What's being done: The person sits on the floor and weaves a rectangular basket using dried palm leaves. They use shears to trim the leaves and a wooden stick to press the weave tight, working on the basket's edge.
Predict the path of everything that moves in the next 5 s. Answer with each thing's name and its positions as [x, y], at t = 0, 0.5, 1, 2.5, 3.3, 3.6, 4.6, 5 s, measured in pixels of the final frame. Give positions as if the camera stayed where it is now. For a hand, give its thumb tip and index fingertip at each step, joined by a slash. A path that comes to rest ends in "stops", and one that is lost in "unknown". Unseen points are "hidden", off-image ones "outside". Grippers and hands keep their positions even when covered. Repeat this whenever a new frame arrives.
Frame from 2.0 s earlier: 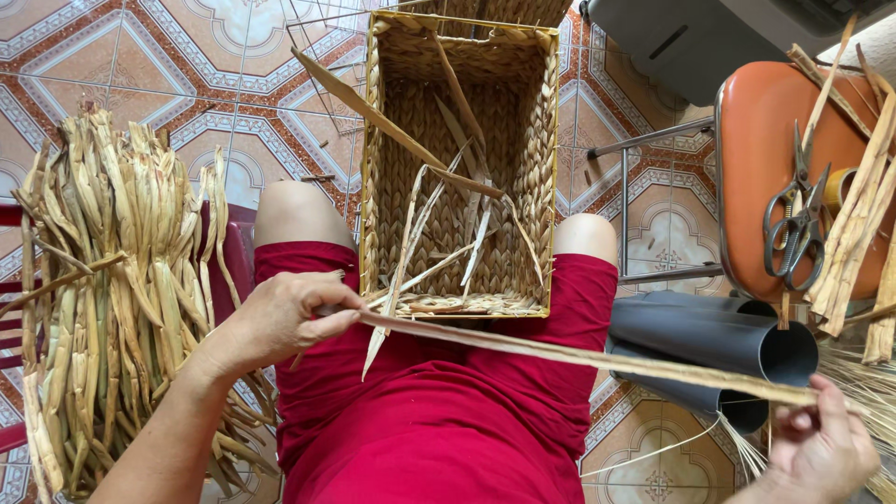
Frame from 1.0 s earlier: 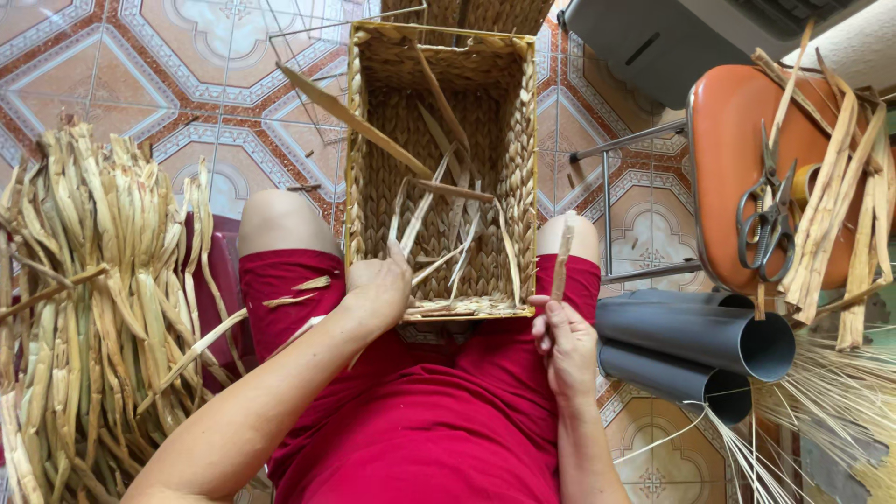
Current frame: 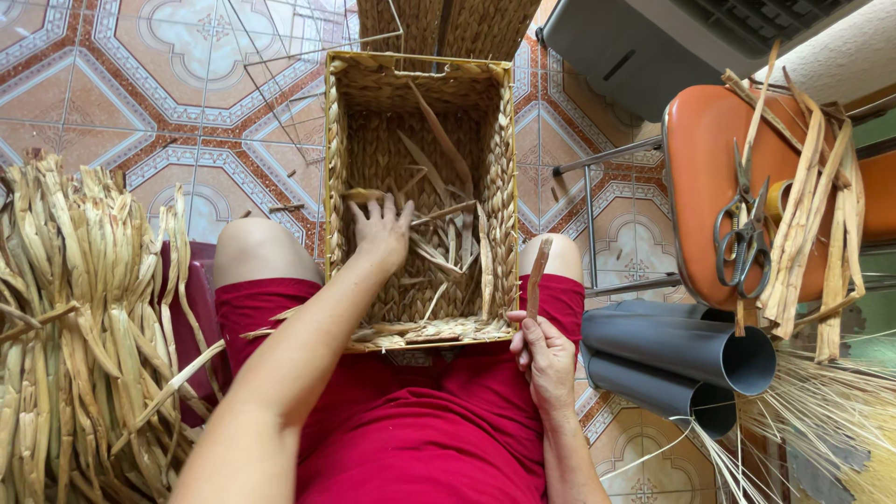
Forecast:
rectangular woven basket: [420, 203] [420, 203] [420, 205] [399, 245] [383, 244] stops
long dried leaf strip: [535, 287] [535, 286] [533, 284] [525, 340] [395, 401] [397, 400] [375, 397] [366, 393]
bunch of dried leaf scraps: [434, 235] [427, 235] [418, 256] stops
left hand: [399, 233]/[408, 197] [405, 279]/[395, 270] [375, 358]/[375, 337] [311, 344]/[304, 328] [308, 353]/[316, 338] stops
right hand: [528, 322]/[513, 315] [528, 322]/[513, 314] [516, 305]/[527, 290] [553, 377]/[537, 358] [428, 409]/[413, 380] [429, 410]/[413, 380] [419, 428]/[382, 401] [413, 426]/[364, 392]

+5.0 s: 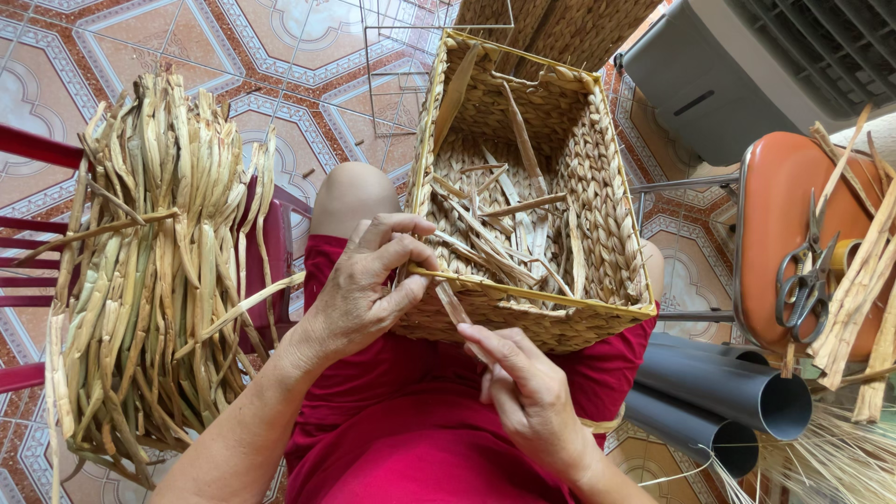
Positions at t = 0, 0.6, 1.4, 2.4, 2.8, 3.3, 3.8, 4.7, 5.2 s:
rectangular woven basket: [524, 197] [522, 197] [519, 198] [515, 188] [515, 186] [510, 187] [515, 183] [524, 169] [521, 177]
long dried leaf strip: [468, 329] [454, 307] [457, 318] [503, 361] [510, 346] [507, 347] [472, 307] [494, 311] [404, 369]
left hand: [419, 280]/[430, 265] [419, 278]/[431, 266] [433, 270]/[442, 260] [395, 260]/[402, 251] [401, 278]/[406, 267] [406, 271]/[407, 265] [384, 271]/[387, 267] [398, 279]/[400, 273] [427, 282]/[431, 271]
right hand: [498, 371]/[468, 327] [479, 351]/[448, 311] [465, 342]/[454, 280] [443, 255]/[441, 261] [424, 268]/[430, 269] [424, 268]/[428, 267] [483, 319]/[498, 280] [499, 333]/[510, 312] [407, 421]/[397, 393]

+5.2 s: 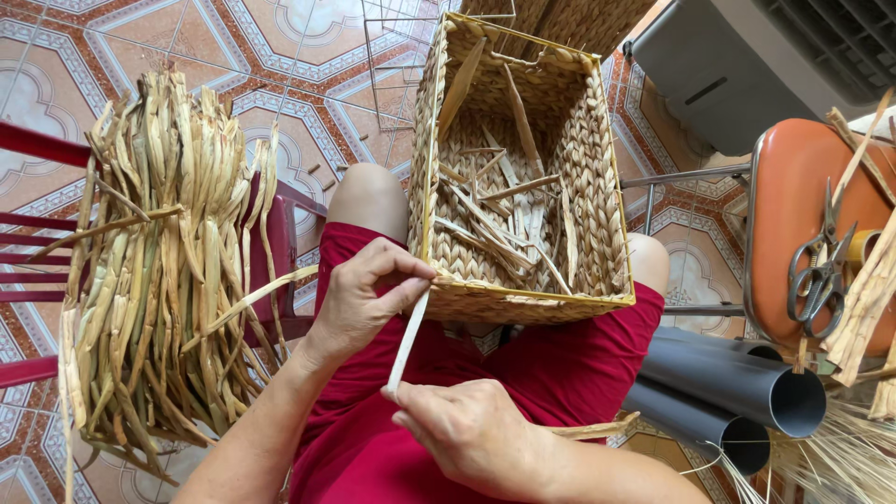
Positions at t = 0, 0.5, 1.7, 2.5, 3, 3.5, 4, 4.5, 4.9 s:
long dried leaf strip: [399, 371] [622, 161] [662, 124] [640, 189] [552, 105] [521, 60] [537, 64] [526, 59] [530, 51]
right hand: [402, 424]/[391, 396] [718, 146]/[679, 111] outside [632, 89]/[599, 117] [534, 109]/[514, 137] [469, 146]/[469, 168] [464, 182]/[466, 186] [463, 187]/[465, 193] [479, 224]/[483, 211]

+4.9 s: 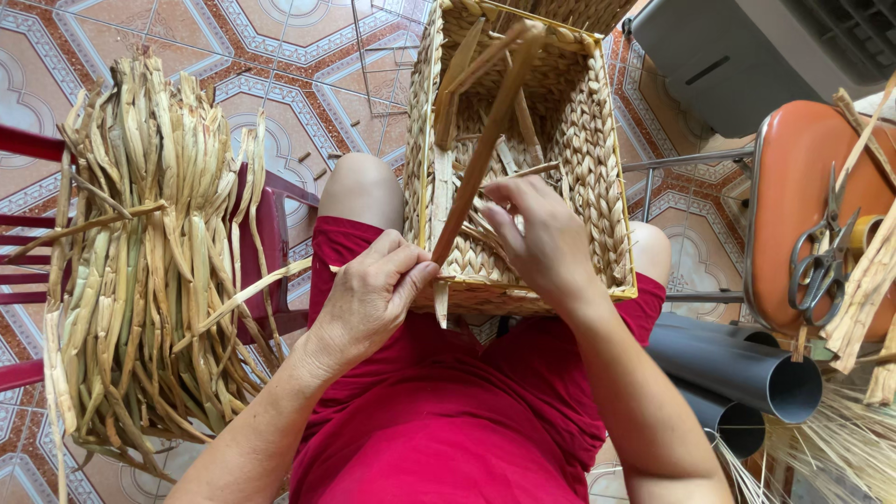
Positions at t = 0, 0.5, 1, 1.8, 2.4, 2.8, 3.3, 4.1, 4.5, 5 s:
long dried leaf strip: [529, 35] [506, 74] [463, 390] [468, 416] [598, 343] [600, 115] [627, 96] [620, 131] [633, 119] [600, 107]
left hand: [432, 268]/[429, 262] [429, 266]/[422, 256] [431, 270]/[423, 261] [431, 268]/[420, 260] [420, 282]/[439, 271] [445, 279]/[435, 272] [443, 273]/[439, 265] [442, 270]/[438, 261] [438, 294]/[434, 274] [430, 292]/[430, 259]
right hand: [477, 219]/[481, 205] [452, 389]/[453, 385] [458, 359]/[434, 343] [461, 399]/[456, 390] [663, 333]/[621, 343] [646, 17]/[611, 19] outside [568, 85]/[553, 117] [551, 89]/[543, 107] [534, 96]/[532, 114]

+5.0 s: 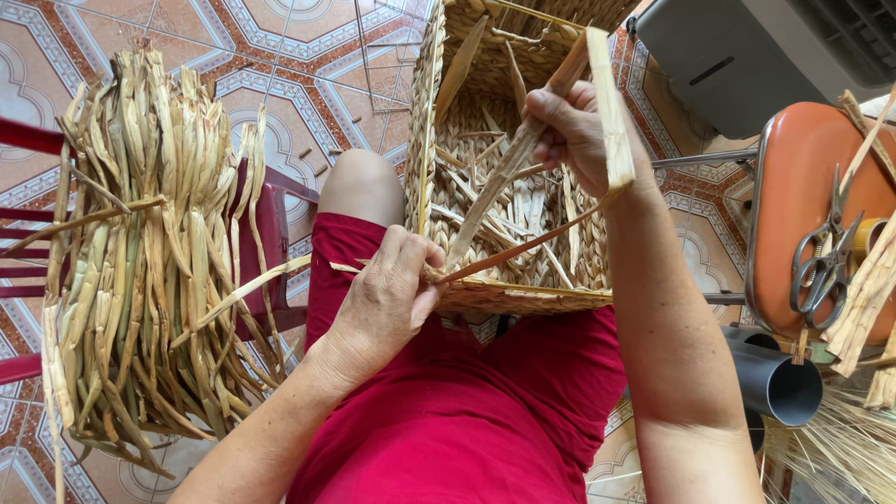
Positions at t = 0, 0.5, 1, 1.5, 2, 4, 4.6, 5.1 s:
long dried leaf strip: [606, 105] [551, 107] [554, 101] [485, 392] [515, 406] [668, 107] [664, 110] [690, 123]
left hand: [432, 290]/[432, 257] [441, 294]/[445, 262] [445, 266]/[438, 259] [445, 263]/[434, 259] [446, 267]/[432, 264] [466, 266]/[456, 259] [472, 262]/[480, 241] [457, 273]/[452, 264]
right hand: [539, 93]/[536, 112] [472, 152]/[471, 167] [447, 312]/[435, 299] [470, 339]/[451, 320] [657, 444]/[662, 463] outside outside unknown

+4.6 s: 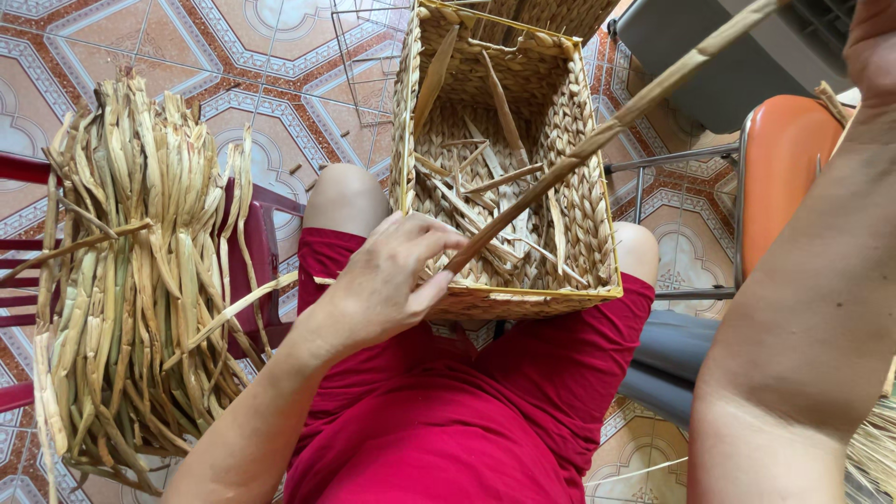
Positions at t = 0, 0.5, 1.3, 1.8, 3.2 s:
long dried leaf strip: [630, 112] [650, 124] [560, 189] [482, 165] [529, 488]
left hand: [452, 269]/[458, 249] [439, 281]/[434, 272] [433, 302]/[432, 281] [427, 300]/[428, 276] [434, 265]/[424, 247]

